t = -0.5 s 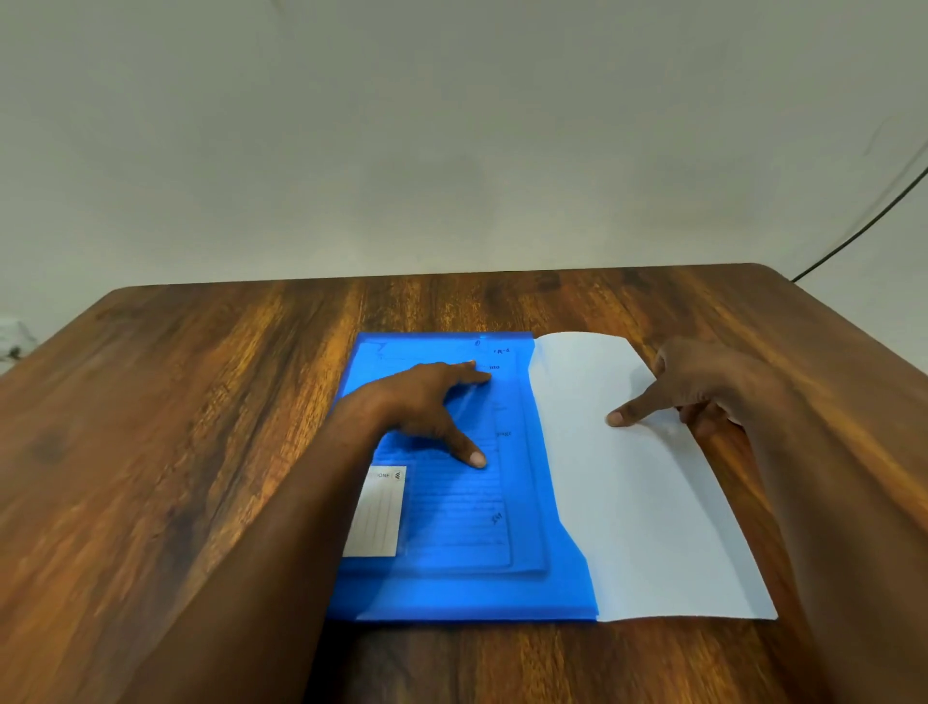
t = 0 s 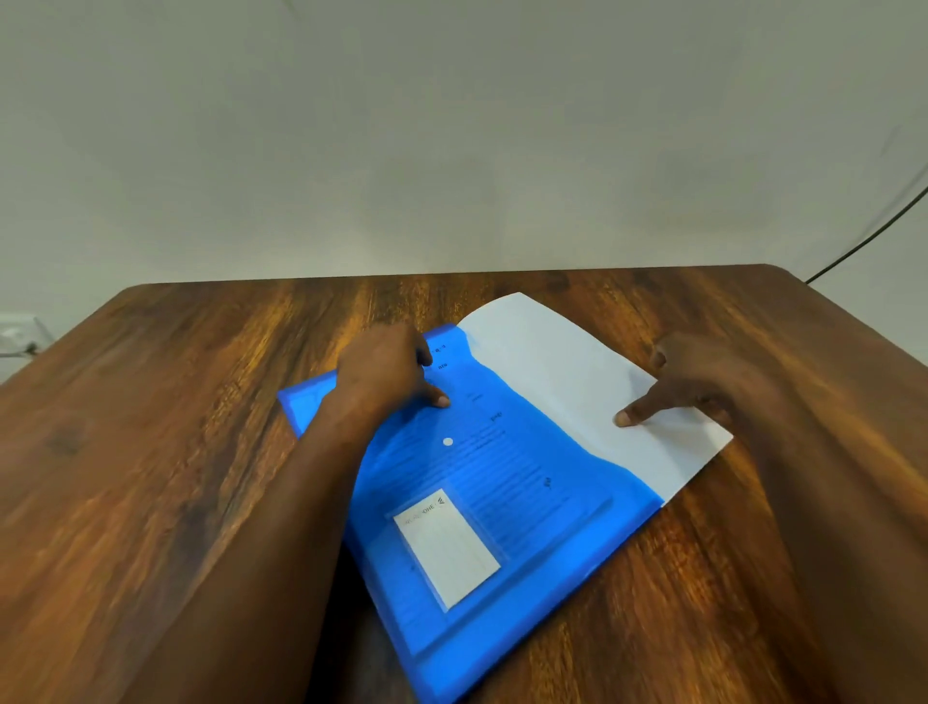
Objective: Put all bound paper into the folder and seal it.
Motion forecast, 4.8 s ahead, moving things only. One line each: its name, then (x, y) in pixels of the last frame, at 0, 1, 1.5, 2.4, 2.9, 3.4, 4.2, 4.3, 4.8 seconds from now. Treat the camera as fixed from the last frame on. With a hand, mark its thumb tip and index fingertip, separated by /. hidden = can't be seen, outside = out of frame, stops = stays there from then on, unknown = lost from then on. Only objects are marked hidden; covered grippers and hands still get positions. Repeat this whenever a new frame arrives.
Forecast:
blue plastic folder with white flap: (493, 457) (521, 468) (502, 461) (498, 458) (499, 466) (507, 476) stops
left hand: (452, 402)/(425, 359) (418, 418)/(365, 399) (395, 385)/(356, 355) (362, 352)/(348, 329) (373, 374)/(387, 346) (459, 429)/(469, 409) (477, 441)/(484, 439) (476, 442)/(484, 440) (480, 449)/(485, 446)
right hand: (614, 417)/(652, 387) (600, 400)/(655, 373) (596, 389)/(619, 351) (605, 330)/(618, 310) (547, 345)/(543, 342) (510, 401)/(498, 395) (506, 437)/(497, 444) stops

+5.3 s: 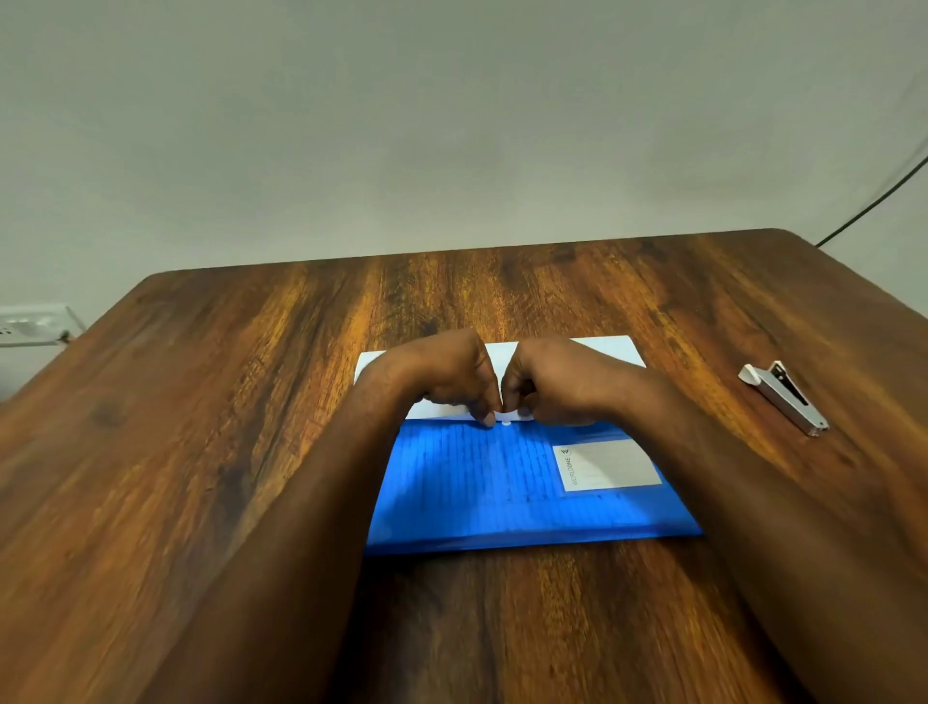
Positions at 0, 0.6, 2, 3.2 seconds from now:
blue plastic folder with white flap: (513, 435) (506, 435) (495, 437) (474, 305)
left hand: (489, 418)/(497, 410) (485, 425)/(497, 414) (425, 445)/(351, 404) (412, 298)/(375, 291)
right hand: (525, 404)/(503, 406) (530, 423)/(501, 413) (562, 430)/(646, 403) (525, 294)/(582, 285)

